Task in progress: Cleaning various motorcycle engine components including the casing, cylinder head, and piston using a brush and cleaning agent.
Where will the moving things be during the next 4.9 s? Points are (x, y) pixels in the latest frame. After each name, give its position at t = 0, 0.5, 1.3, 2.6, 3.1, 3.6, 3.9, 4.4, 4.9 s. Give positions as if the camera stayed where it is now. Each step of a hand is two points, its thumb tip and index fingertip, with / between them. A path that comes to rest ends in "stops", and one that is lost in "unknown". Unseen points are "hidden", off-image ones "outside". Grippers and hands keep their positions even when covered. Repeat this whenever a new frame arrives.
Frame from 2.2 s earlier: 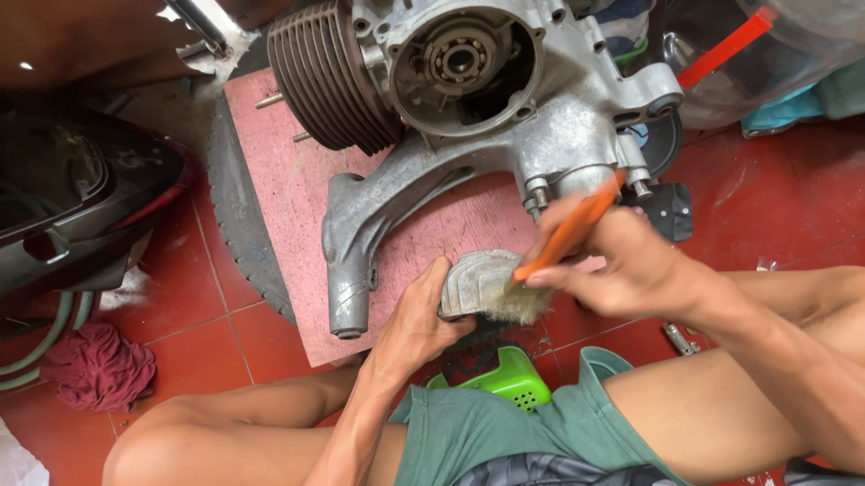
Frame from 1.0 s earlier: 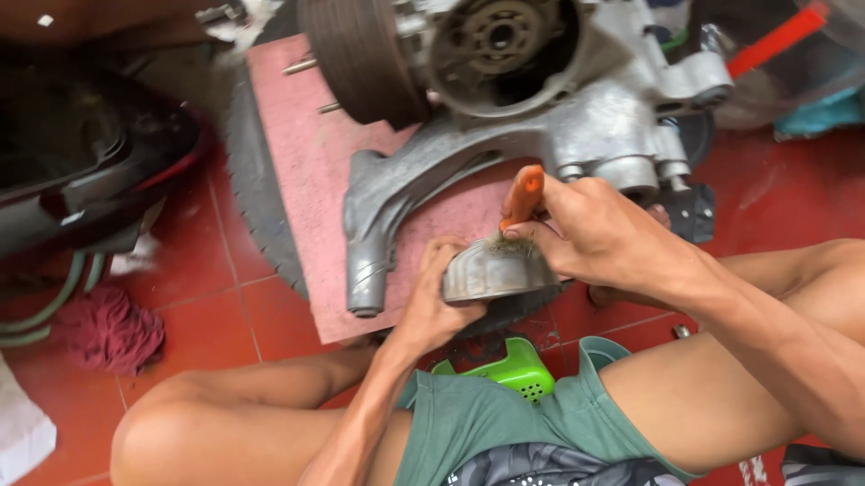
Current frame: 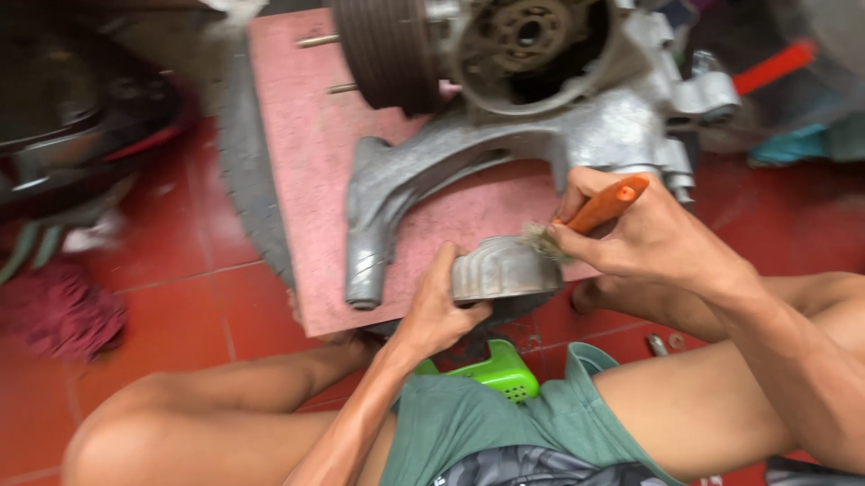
orange-handled paintbrush: (589, 216) (622, 219) (607, 231) (523, 225) (470, 199) (483, 189) (521, 190) (629, 239) (653, 226)
left hand: (481, 308)/(472, 265) (481, 315)/(474, 277) (482, 312)/(471, 280) (483, 308)/(476, 269) (505, 304)/(473, 262) (498, 309)/(481, 263) (499, 305)/(472, 245) (486, 300)/(468, 251) (484, 301)/(468, 259)
right hand: (557, 237)/(574, 232) (587, 247)/(602, 239) (592, 256)/(600, 247) (511, 244)/(519, 194) (446, 239)/(458, 216) (473, 220)/(486, 198) (498, 215)/(508, 201) (598, 261)/(614, 265) (614, 256)/(624, 255)

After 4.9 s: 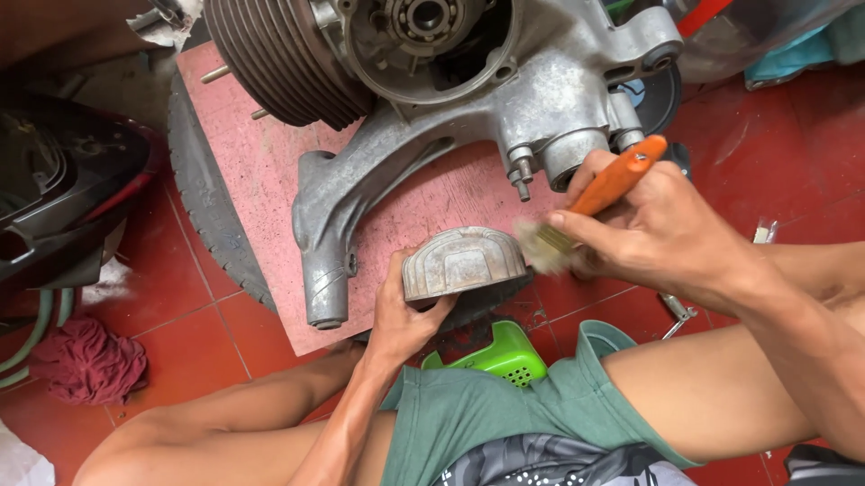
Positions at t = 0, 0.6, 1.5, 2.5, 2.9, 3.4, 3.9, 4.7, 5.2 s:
finned metal cylinder head: (464, 263) (466, 260) (474, 254) (460, 241) (453, 240) (441, 244) (441, 244) (441, 244) (468, 233)
orange-handled paintbrush: (595, 197) (527, 243) (545, 242) (506, 278) (547, 244) (507, 249) (450, 317) (529, 225) (542, 228)
left hand: (453, 294)/(430, 255) (466, 304)/(436, 257) (488, 309)/(461, 257) (463, 294)/(437, 270) (466, 306)/(435, 265) (428, 285)/(417, 293) (419, 297)/(430, 280) (406, 287)/(414, 269) (439, 243)/(413, 222)
right hand: (558, 236)/(569, 234) (507, 279)/(504, 223) (524, 301)/(510, 212) (497, 289)/(504, 232) (507, 231)/(496, 233) (468, 229)/(468, 251) (429, 295)/(426, 287) (474, 232)/(488, 250) (504, 215)/(515, 218)

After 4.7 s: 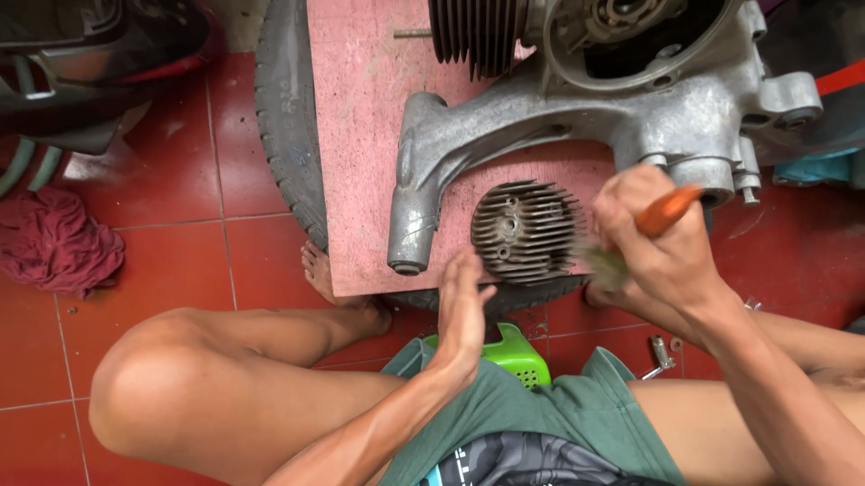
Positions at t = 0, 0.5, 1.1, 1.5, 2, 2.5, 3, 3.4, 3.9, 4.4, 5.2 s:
finned metal cylinder head: (526, 232) (535, 225) (542, 226) (553, 230) (570, 225) (555, 220) (553, 218) (560, 206) (551, 212) (551, 221) (560, 209)
orange-handled paintbrush: (646, 228) (604, 240) (602, 256) (618, 275) (637, 266) (618, 259) (612, 255) (833, 221) (706, 224) (634, 241) (640, 220)
left hand: (475, 259)/(472, 246) (515, 226)/(481, 200) (541, 224)/(494, 197) (501, 212)/(496, 200) (530, 204)/(531, 204) (570, 251)/(540, 193) (571, 251)/(537, 200) (572, 240)/(538, 194) (565, 245)/(535, 198) (563, 254)/(551, 197) (570, 242)/(551, 192)
right hand: (585, 222)/(589, 242) (578, 219)/(574, 225) (572, 238)/(580, 237) (578, 256)/(597, 235) (586, 258)/(620, 192) (573, 255)/(605, 199) (570, 253)/(595, 196) (681, 242)/(726, 194) (627, 247)/(633, 190) (595, 220)/(616, 215) (603, 232)/(615, 194)

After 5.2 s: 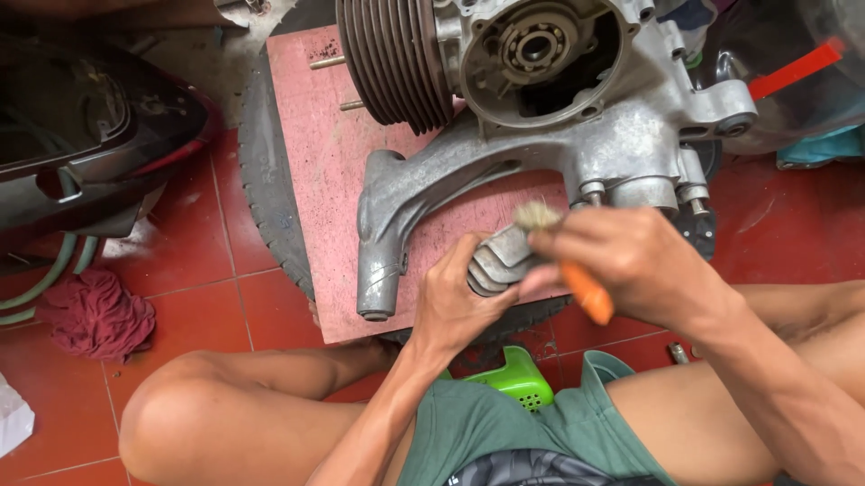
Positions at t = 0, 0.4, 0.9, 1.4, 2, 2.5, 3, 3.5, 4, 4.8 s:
finned metal cylinder head: (507, 257) (506, 250) (505, 250) (504, 243) (512, 236) (505, 240) (510, 249) (520, 250) (499, 232) (503, 235)
orange-handled paintbrush: (569, 267) (603, 258) (625, 237) (631, 269) (492, 334) (578, 242) (562, 240) (558, 267) (582, 266) (607, 255)
left hand: (522, 287)/(495, 242) (526, 281)/(490, 236) (522, 281)/(486, 240) (520, 278)/(483, 238) (493, 278)/(483, 231) (521, 276)/(481, 229) (526, 284)/(497, 237) (528, 290)/(509, 241) (511, 266)/(481, 223) (512, 271)/(485, 228)
right hand: (537, 283)/(542, 244) (582, 286)/(555, 238) (584, 261)/(569, 240) (571, 280)/(559, 255) (493, 304)/(490, 284) (510, 254)/(518, 235) (519, 251)/(520, 245) (526, 267)/(534, 274) (546, 266)/(548, 255) (567, 273)/(559, 251)

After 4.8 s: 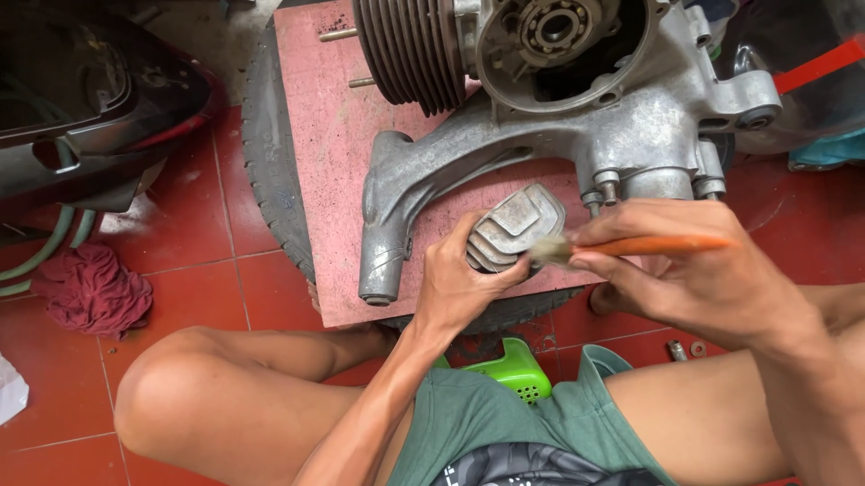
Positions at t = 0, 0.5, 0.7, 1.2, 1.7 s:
finned metal cylinder head: (516, 227) (525, 229) (521, 230) (526, 226) (535, 229)
orange-handled paintbrush: (627, 247) (619, 282) (572, 304) (610, 305) (602, 303)
right hand: (585, 264)/(578, 241) (559, 295)/(554, 276) (553, 333)/(545, 320) (536, 301)/(534, 275) (537, 277)/(536, 264)

